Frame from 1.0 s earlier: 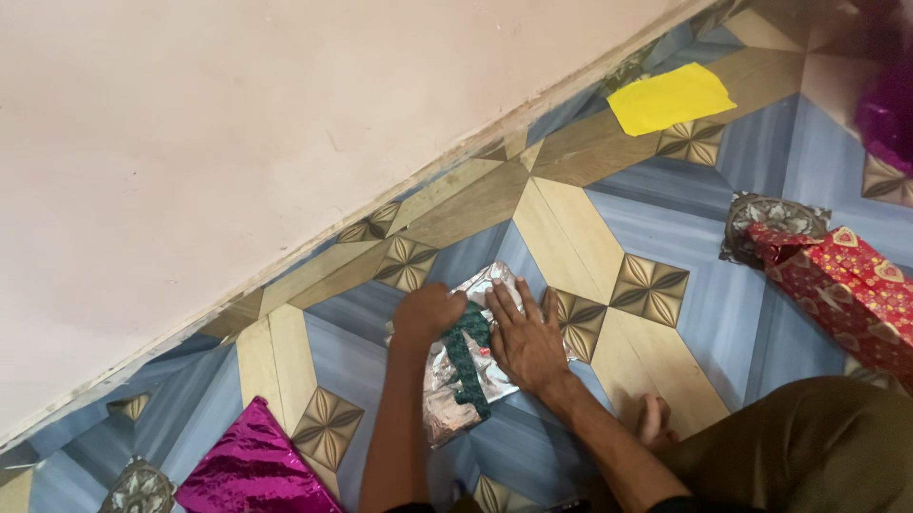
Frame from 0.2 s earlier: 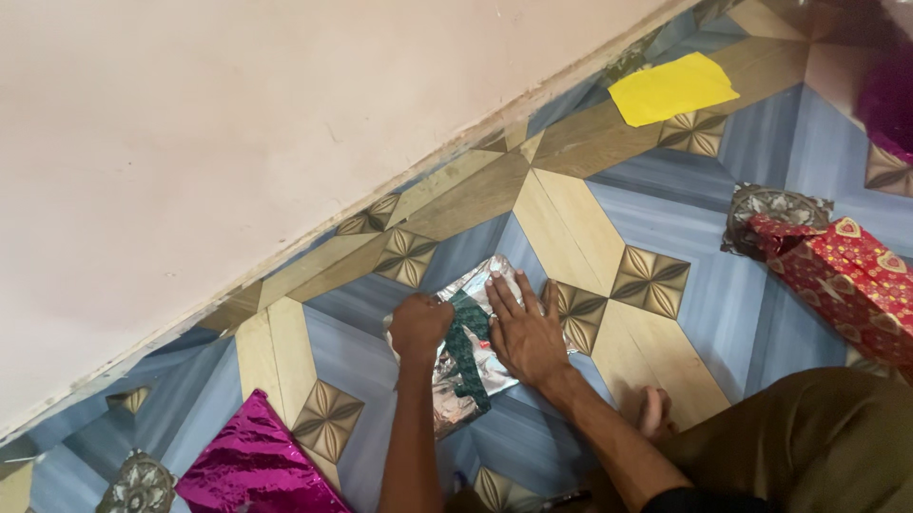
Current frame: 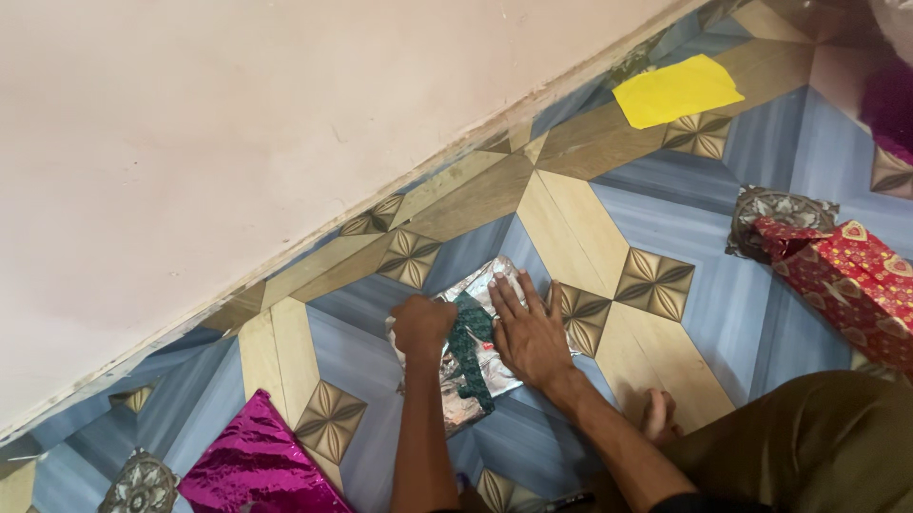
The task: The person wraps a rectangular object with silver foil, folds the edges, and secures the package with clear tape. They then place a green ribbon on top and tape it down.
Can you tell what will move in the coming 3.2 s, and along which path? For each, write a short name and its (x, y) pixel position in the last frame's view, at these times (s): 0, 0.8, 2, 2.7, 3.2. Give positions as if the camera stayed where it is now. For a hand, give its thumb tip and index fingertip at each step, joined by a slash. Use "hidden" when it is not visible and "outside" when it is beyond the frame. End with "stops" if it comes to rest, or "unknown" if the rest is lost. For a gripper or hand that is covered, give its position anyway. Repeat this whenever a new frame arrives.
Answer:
small roll of clear tape: (435, 304) (432, 305) (428, 328) stops
left hand: (445, 309)/(428, 306) (450, 307)/(440, 318) (568, 493)/(563, 453) (574, 495)/(590, 467) (577, 504)/(572, 488)
right hand: (495, 323)/(494, 284) (477, 345)/(463, 308) (473, 345)/(458, 312) stops

